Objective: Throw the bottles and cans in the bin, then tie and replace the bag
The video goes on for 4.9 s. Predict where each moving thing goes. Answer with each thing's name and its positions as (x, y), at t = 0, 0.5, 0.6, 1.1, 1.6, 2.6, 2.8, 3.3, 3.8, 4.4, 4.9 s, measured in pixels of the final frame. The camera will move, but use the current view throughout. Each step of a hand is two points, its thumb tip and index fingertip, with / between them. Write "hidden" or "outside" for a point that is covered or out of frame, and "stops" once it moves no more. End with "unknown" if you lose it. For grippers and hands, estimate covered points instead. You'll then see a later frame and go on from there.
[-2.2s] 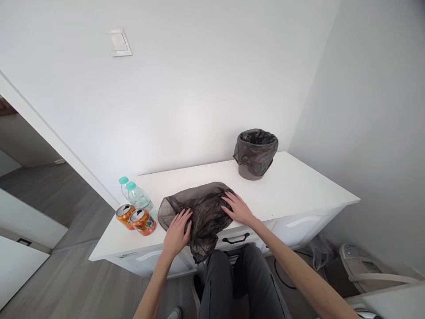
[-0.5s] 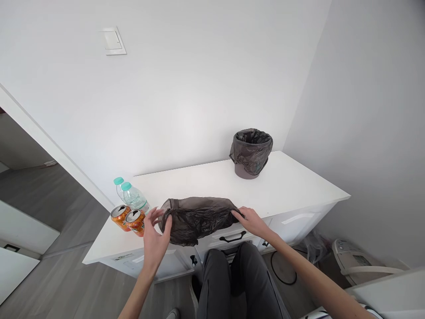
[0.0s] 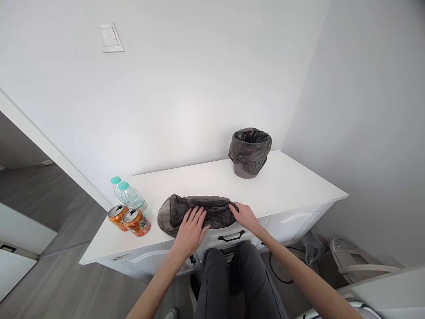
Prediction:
left hand: (211, 230)/(212, 214) (198, 213)/(196, 201) (198, 214)/(195, 203) (197, 216)/(194, 204) (197, 215)/(194, 204) (196, 215)/(194, 204) (196, 215)/(193, 204) (196, 215)/(193, 205) (194, 219)/(197, 208) (196, 217)/(199, 206) (202, 230)/(211, 223)
right hand: (230, 204)/(235, 214) (229, 209)/(232, 214) (230, 211)/(232, 214) (231, 210)/(233, 202) (234, 210)/(234, 203) (231, 168)/(237, 153) (228, 169)/(234, 155) (224, 171)/(228, 158) (234, 202)/(230, 194) (221, 216)/(218, 200) (194, 201)/(191, 199)

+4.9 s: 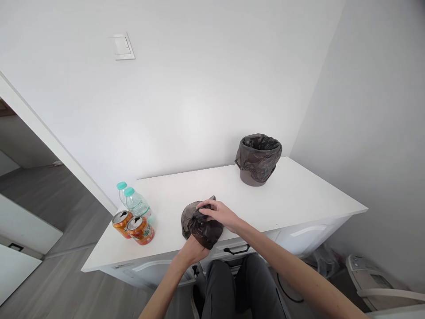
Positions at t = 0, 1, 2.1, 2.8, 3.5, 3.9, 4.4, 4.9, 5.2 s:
spare black trash bag: (202, 224) (204, 221) (205, 215) (211, 224) (210, 224) (213, 219) (207, 221) (244, 208) (266, 202)
left hand: (208, 240)/(218, 233) (207, 241)/(206, 225) (193, 221)/(196, 222) (201, 225)/(198, 231) (200, 227)/(203, 217) (201, 229)/(206, 217) (200, 227)/(202, 215) (198, 225)/(198, 214) (199, 225)/(198, 214)
right hand: (202, 210)/(199, 208) (199, 206)/(201, 197) (219, 222)/(212, 216) (216, 218)/(218, 220) (215, 217)/(216, 214) (204, 230)/(197, 215) (211, 228)/(208, 214) (249, 214)/(244, 203) (274, 207)/(267, 197)

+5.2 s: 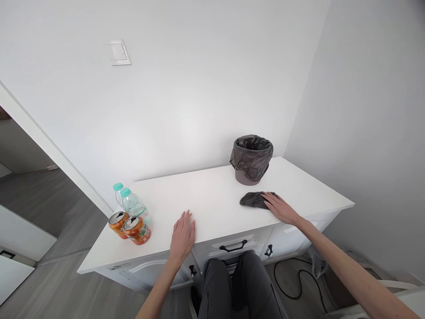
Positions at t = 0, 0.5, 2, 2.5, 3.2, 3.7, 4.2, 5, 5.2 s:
spare black trash bag: (258, 199) (268, 198) (272, 197) stops
small mauve trash bin: (250, 167) (250, 167) (241, 171) (215, 191) stops
black bin liner: (252, 153) (252, 153) (240, 158) (212, 177) stops
left hand: (194, 224)/(193, 214) (194, 224)/(193, 214) (194, 224)/(193, 214) (194, 224)/(194, 214) (193, 224)/(193, 215) (182, 223)/(184, 213) (141, 199)/(129, 189) (135, 196)/(130, 190) (137, 194)/(130, 189)
right hand: (266, 205)/(260, 196) (258, 204)/(255, 194) (243, 164)/(241, 154) (229, 182)/(222, 172) (247, 188)/(246, 183) (241, 207)/(241, 205) stops

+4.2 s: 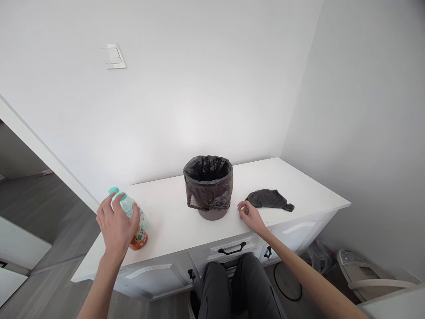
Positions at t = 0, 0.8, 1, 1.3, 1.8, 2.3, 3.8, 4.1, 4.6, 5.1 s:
clear bottle with teal cap: (131, 210) (137, 211) (137, 210) (138, 211) (136, 188) (191, 159) hidden hidden hidden hidden
left hand: (137, 204)/(126, 193) (131, 201)/(126, 195) (133, 198)/(126, 194) (133, 198)/(127, 190) (127, 187)/(115, 176) (165, 149)/(163, 135) (189, 169)/(192, 166) (164, 177)/(164, 171) (146, 205)/(141, 196) (149, 215)/(143, 205)

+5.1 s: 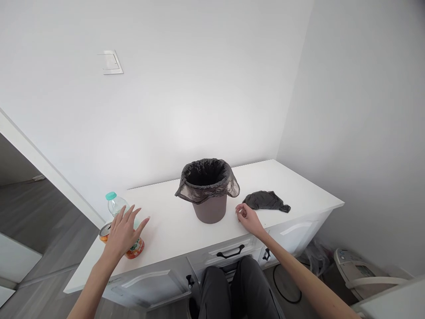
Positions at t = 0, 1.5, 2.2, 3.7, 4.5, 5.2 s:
orange soda can: (135, 247) (144, 242) (177, 244) hidden hidden hidden
orange soda can: (106, 234) (106, 234) (106, 234) hidden (168, 176) (205, 182)
left hand: (147, 220)/(141, 210) (151, 235)/(149, 219) (184, 248)/(177, 233) unknown
right hand: (239, 214)/(237, 211) (239, 216)/(237, 212) (210, 249)/(205, 227) (251, 190)/(248, 188) (246, 211)/(244, 211) (246, 212)/(244, 211)

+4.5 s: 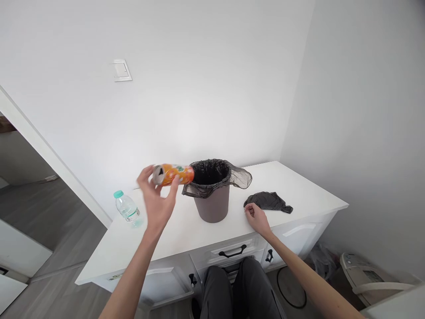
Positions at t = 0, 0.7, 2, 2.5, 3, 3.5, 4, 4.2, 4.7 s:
black bin liner: (211, 180) (211, 180) (211, 180) (209, 176) (208, 173) (209, 173) (208, 173) (208, 171) (208, 167)
orange soda can: (173, 175) (208, 182) hidden hidden hidden hidden hidden hidden hidden
right hand: (248, 210)/(246, 210) (247, 210)/(246, 210) (245, 209)/(245, 208) (237, 162)/(240, 158) (229, 166)/(234, 156) (232, 161)/(235, 151) (236, 153)/(239, 144) (241, 146)/(245, 139) (255, 137)/(260, 133)

